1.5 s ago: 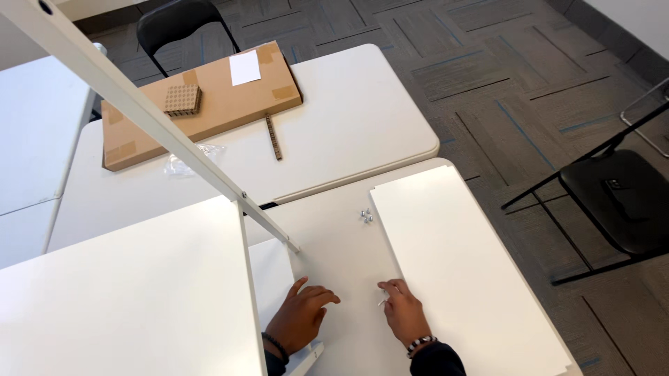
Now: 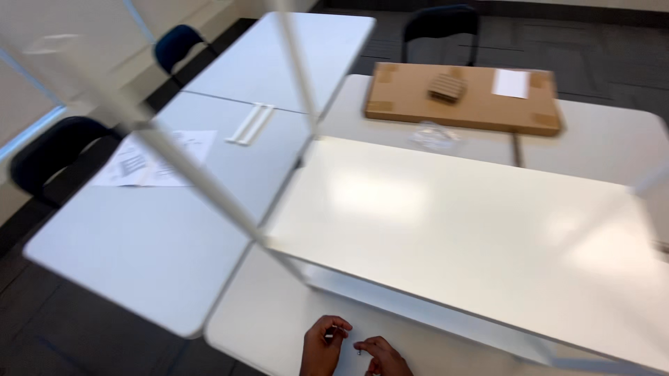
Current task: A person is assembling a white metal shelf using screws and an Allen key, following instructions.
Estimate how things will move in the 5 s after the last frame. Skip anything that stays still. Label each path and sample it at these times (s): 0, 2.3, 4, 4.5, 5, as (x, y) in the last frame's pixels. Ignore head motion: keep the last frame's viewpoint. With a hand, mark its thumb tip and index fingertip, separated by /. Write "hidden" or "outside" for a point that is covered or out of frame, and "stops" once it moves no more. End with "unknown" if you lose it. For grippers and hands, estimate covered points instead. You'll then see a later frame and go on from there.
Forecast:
left hand: (337, 334)/(348, 329) (250, 189)/(258, 189) (312, 136)/(316, 122) (315, 135)/(316, 135) (309, 129)/(310, 125)
right hand: (367, 365)/(352, 346) (306, 280)/(316, 269) unknown

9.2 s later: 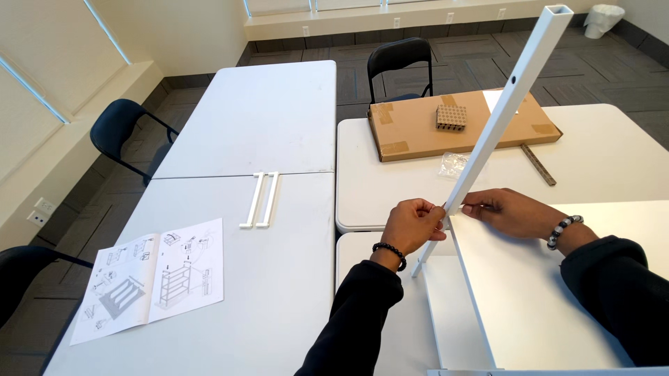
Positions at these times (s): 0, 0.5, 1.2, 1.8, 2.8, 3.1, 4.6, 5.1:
left hand: (443, 211)/(440, 220) (440, 207)/(434, 223) (436, 208)/(438, 213) (434, 211)/(439, 213) (436, 214)/(441, 213) (443, 209)/(440, 210) (439, 212)/(441, 207) (442, 212)/(444, 205)

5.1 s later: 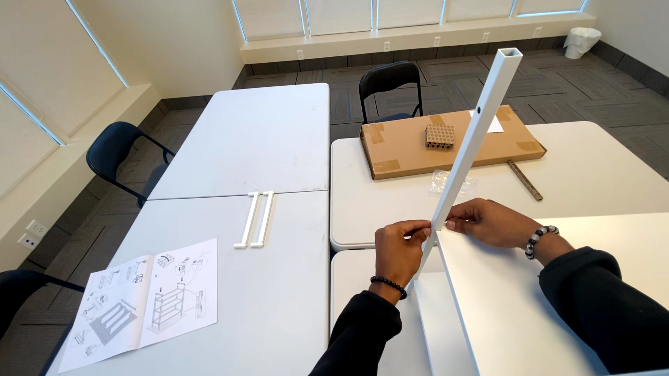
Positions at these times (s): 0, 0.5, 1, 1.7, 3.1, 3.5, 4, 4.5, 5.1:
left hand: (427, 230)/(429, 223) (425, 222)/(432, 244) (422, 227)/(425, 238) (425, 221)/(425, 243) (425, 231)/(422, 235) (426, 228)/(424, 239) (423, 227)/(425, 238) (436, 346)/(429, 353) outside
right hand: (444, 223)/(434, 225) (443, 223)/(433, 228) (442, 223)/(434, 230) (449, 219)/(442, 226) (443, 200)/(464, 238) (442, 203)/(463, 240) (441, 213)/(452, 239) (525, 292)/(511, 285) outside

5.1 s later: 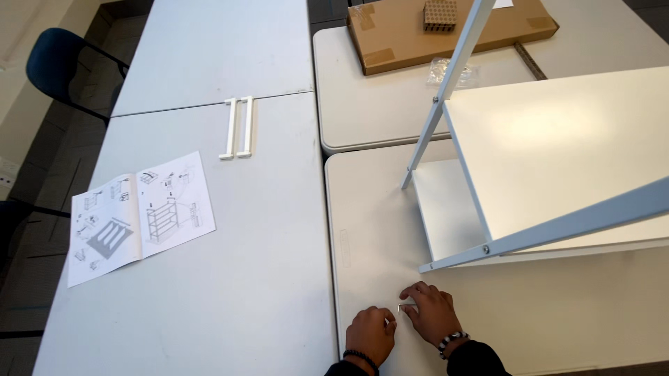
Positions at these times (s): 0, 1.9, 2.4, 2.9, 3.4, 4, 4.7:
Allen key: (399, 309) outside outside outside outside outside outside
right hand: (405, 309)/(403, 303) outside outside outside outside outside outside

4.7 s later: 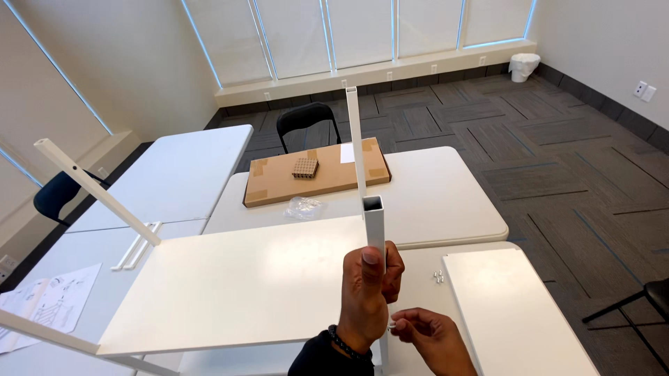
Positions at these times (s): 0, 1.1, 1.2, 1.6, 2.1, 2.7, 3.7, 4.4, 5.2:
Allen key: (393, 326) (399, 334) (400, 336) (401, 347) (404, 348) (404, 353) (406, 350) (392, 276) (381, 219)
left hand: (370, 251)/(383, 285) (371, 251)/(383, 283) (372, 252)/(384, 284) (369, 255)/(385, 289) (370, 262)/(387, 294) (368, 261)/(383, 290) (370, 262)/(383, 291) (342, 254)/(376, 289) (369, 178)/(364, 166)
right hand: (397, 322)/(393, 320) (424, 329)/(396, 338) (413, 333)/(396, 344) (408, 353)/(397, 354) (412, 373)/(405, 338) (415, 345)/(398, 351) (414, 342)/(400, 342) (433, 294)/(421, 311) (384, 214)/(378, 206)

